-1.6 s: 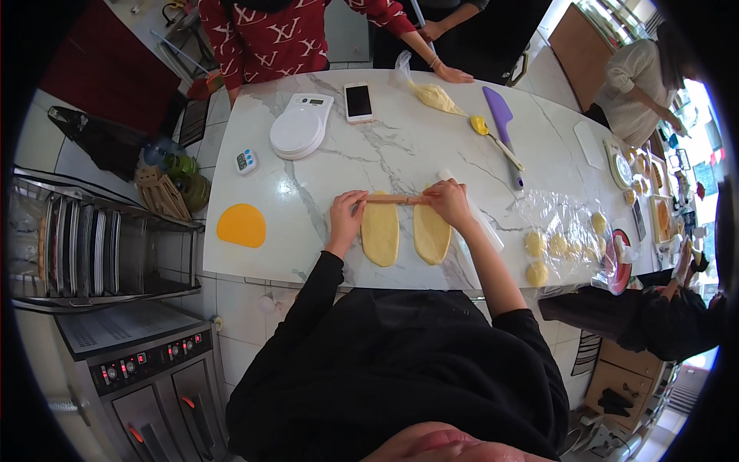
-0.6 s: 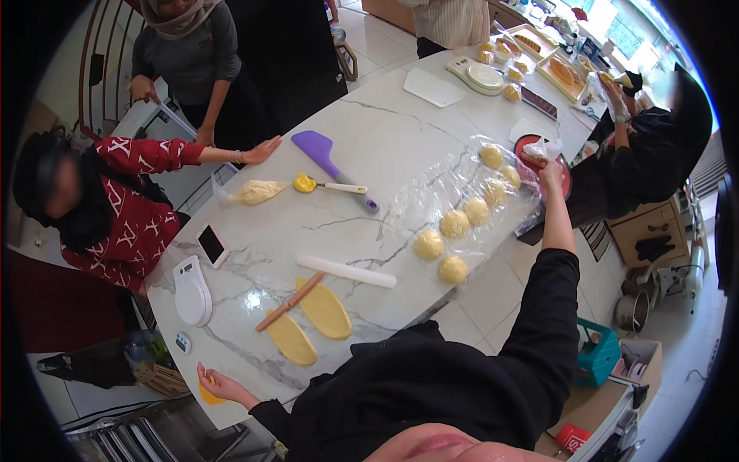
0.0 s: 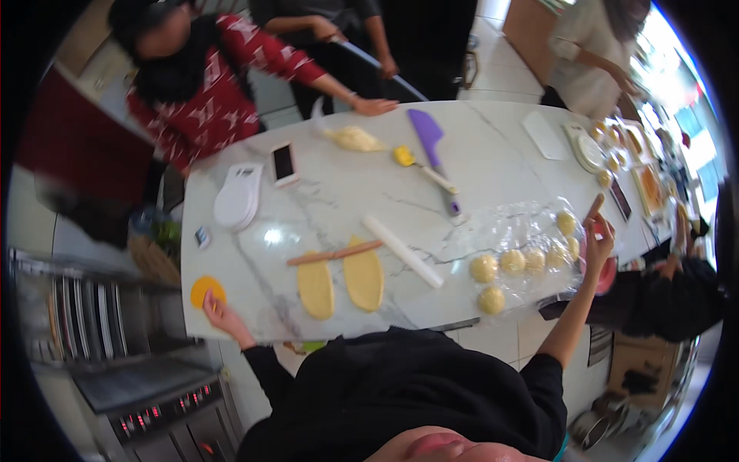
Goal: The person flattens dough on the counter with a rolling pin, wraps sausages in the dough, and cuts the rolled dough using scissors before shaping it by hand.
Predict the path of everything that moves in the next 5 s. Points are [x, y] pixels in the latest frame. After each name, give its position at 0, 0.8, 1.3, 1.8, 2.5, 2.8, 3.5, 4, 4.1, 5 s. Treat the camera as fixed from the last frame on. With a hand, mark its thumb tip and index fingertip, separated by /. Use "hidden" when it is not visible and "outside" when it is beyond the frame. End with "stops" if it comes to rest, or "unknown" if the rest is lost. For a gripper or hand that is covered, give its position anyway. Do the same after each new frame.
pink sausage: [358, 248] [358, 248] [358, 248] [358, 248] [353, 247] [357, 231] [371, 275] [372, 273] [363, 266] [351, 248]
pink sausage: [593, 210] [304, 188] [153, 169] [153, 169] [153, 169] [153, 169] hidden hidden hidden hidden
crumpled white tissue: hidden hidden hidden [587, 238] [562, 251] [390, 260] [420, 220] [410, 241] [432, 233] [407, 251]
left hand: [215, 297]/[208, 288] [209, 362]/[205, 355] [199, 299]/[201, 289] [278, 289]/[273, 278] [334, 253]/[333, 244] [348, 249]/[345, 245] [354, 284]/[357, 292] [359, 285]/[359, 284] [350, 274]/[347, 269] [307, 259]/[303, 247]
right hand: [584, 217]/[590, 211] [277, 219]/[275, 209] [276, 221]/[273, 204] [577, 236]/[589, 232] [562, 262]/[567, 248] [398, 263]/[397, 249] [422, 210]/[420, 201] [399, 238]/[402, 225] [430, 224]/[433, 212] [423, 247]/[414, 233]

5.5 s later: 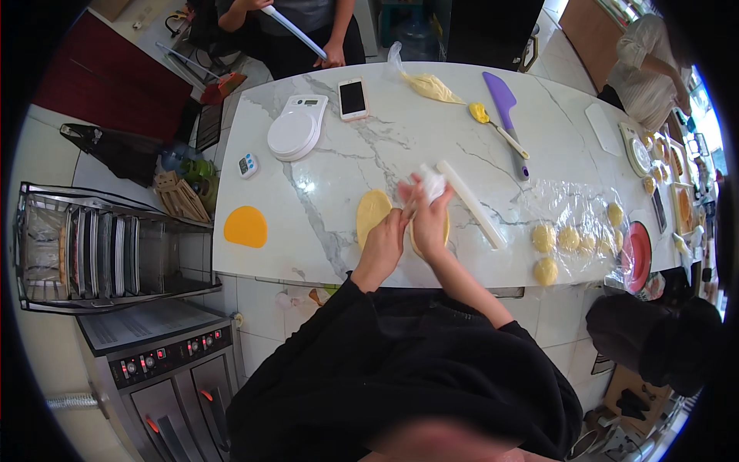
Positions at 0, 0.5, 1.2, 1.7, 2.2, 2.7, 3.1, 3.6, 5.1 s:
pink sausage: [408, 209] [384, 213] [377, 212] [315, 203] [365, 196] [369, 201] stops
crumpled white tissue: [428, 185] [389, 204] [386, 222] [458, 178] [519, 177] stops
left hand: [405, 220]/[403, 215] [373, 215]/[394, 210] [366, 212]/[379, 207] [320, 204]/[324, 197] [344, 201]/[344, 194] [361, 198]/[359, 191] [361, 200]/[358, 190] [358, 196]/[357, 186] [413, 207]/[420, 186]
right hand: [423, 179]/[437, 171] [389, 213]/[386, 195] [389, 228]/[386, 216] [466, 191]/[471, 172] [397, 219]/[399, 185] [399, 205]/[396, 193] [404, 198]/[401, 190] [405, 198]/[401, 186] [448, 196]/[439, 188]

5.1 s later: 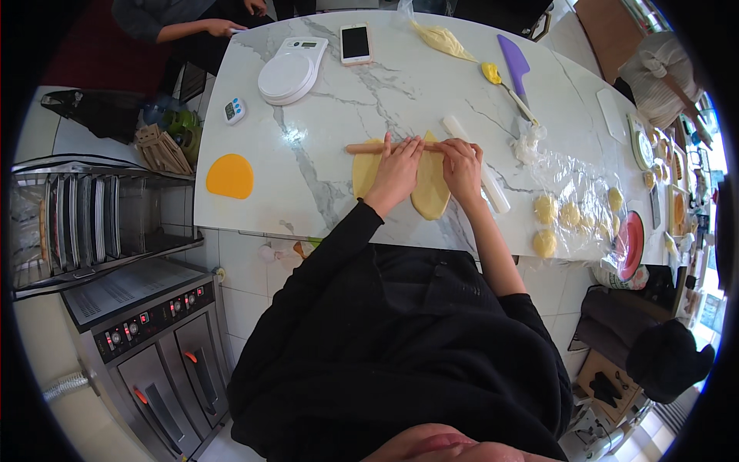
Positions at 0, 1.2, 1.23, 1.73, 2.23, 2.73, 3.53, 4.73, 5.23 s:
pink sausage: [369, 148] [369, 148] [369, 148] [369, 148] [369, 148] [369, 150] [371, 164] [375, 185] [377, 188]
flattened yellow dough piece: [366, 172] [366, 172] [366, 172] [368, 181] [372, 182] [373, 183] [375, 187] [375, 196] [376, 196]
left hand: [411, 160]/[420, 139] [394, 240]/[411, 217] [390, 240]/[405, 216] [350, 242]/[365, 215] [351, 219]/[364, 200] [364, 144]/[367, 135] [361, 163]/[361, 153] [360, 189]/[363, 176] [363, 210]/[342, 179]
right hand: [449, 153]/[440, 143] [448, 228]/[434, 212] [447, 225]/[432, 208] [397, 228]/[380, 213] [404, 184]/[394, 165] [386, 144]/[383, 136] [388, 166]/[386, 154] [394, 190]/[387, 177] [389, 231]/[375, 217]

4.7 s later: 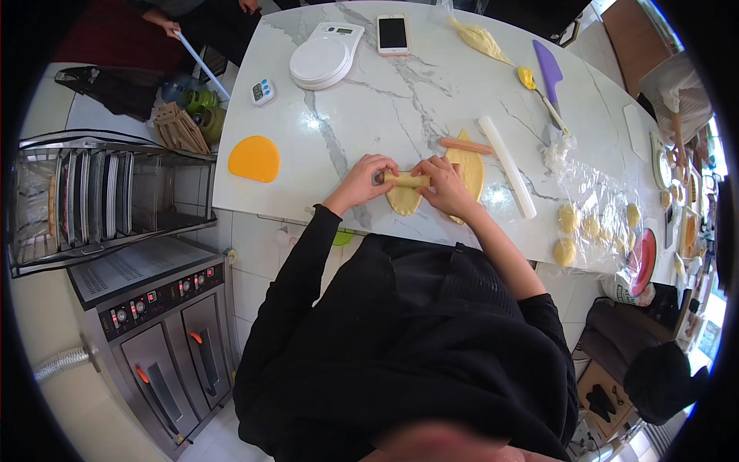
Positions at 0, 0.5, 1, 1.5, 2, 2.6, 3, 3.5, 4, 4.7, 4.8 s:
pink sausage: [405, 179] [407, 182] [407, 182] [405, 181] [404, 201] [403, 212] [396, 197] [399, 174] hidden hidden hidden
pink sausage: [465, 146] [465, 146] [465, 146] [465, 146] [465, 146] [465, 146] [465, 146] [465, 146] [463, 142] [464, 158] [462, 163]
flattened yellow dough piece: [404, 189] [404, 189] [405, 191] [405, 191] [404, 203] [403, 211] [397, 196] [397, 172] [388, 171] stops
flattened yellow dough piece: [465, 176] [465, 176] [465, 176] [465, 176] [465, 176] [465, 176] [465, 176] [465, 176] [461, 181] [463, 191] [462, 194]
left hand: [391, 182]/[395, 169] [391, 203]/[373, 170] [394, 210]/[367, 172] [389, 183]/[392, 168] [397, 203]/[400, 188] [397, 216]/[401, 197] [391, 203]/[392, 183] [396, 175]/[395, 154] [459, 137]/[453, 128] [457, 159]/[452, 150] [457, 162]/[454, 154]
right hand: [424, 186]/[419, 172] [417, 226]/[404, 212] [428, 227]/[401, 213] [425, 186]/[423, 173] [420, 208]/[421, 197] [413, 218]/[411, 199] [410, 201]/[408, 183] [448, 159]/[448, 141] [467, 145]/[469, 137] [466, 162]/[466, 154] [469, 166]/[469, 159]

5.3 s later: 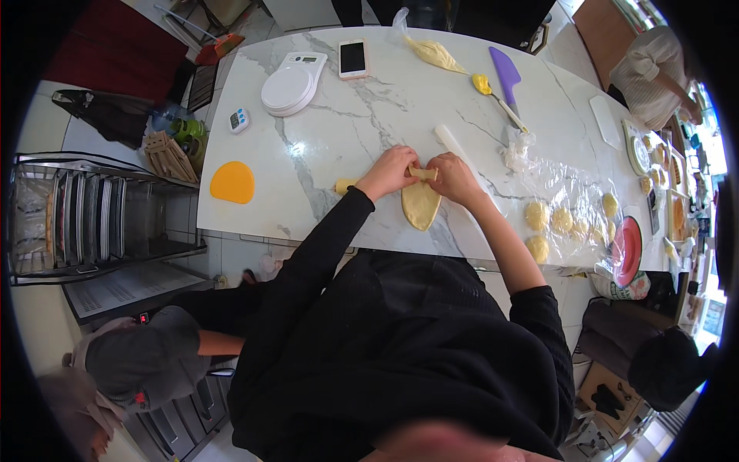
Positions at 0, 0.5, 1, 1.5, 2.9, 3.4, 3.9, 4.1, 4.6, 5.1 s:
pink sausage: [423, 174] [414, 178] [418, 177] [419, 183] [418, 191] [419, 193] [423, 201] [422, 209] [423, 217] [426, 221]
flattened yellow dough piece: [420, 199] [419, 201] [423, 199] [425, 201] [420, 205] [423, 205] [423, 206] [422, 211] [422, 218] [422, 221]
left hand: [416, 171]/[417, 158] [406, 178]/[408, 174] [408, 179]/[414, 167] [406, 187]/[413, 175] [403, 191]/[414, 181] [401, 195]/[411, 185] [406, 201]/[414, 192] [408, 206]/[415, 197] [412, 222]/[415, 211] [430, 200]/[426, 185]
right hand: [432, 177]/[431, 166] [426, 184]/[424, 178] [428, 185]/[427, 173] [430, 188]/[431, 182] [430, 197]/[428, 183] [426, 200]/[427, 188] [431, 207]/[433, 193] [432, 216]/[432, 203] [434, 229]/[434, 214] [429, 180]/[431, 177]

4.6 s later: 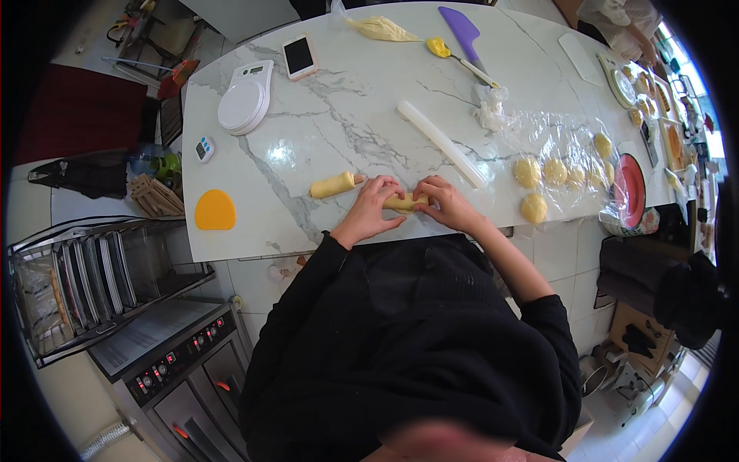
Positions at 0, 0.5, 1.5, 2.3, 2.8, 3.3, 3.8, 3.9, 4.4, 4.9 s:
left hand: [397, 207]/[398, 196] [410, 182]/[401, 167] [456, 140]/[443, 141] [455, 145]/[444, 147] [457, 145]/[444, 147] [460, 145]/[446, 149] stops
right hand: [422, 209]/[418, 194] [403, 160]/[406, 156] [365, 144]/[383, 148] [362, 153]/[380, 155] [364, 150]/[380, 154] [367, 150]/[384, 154] stops

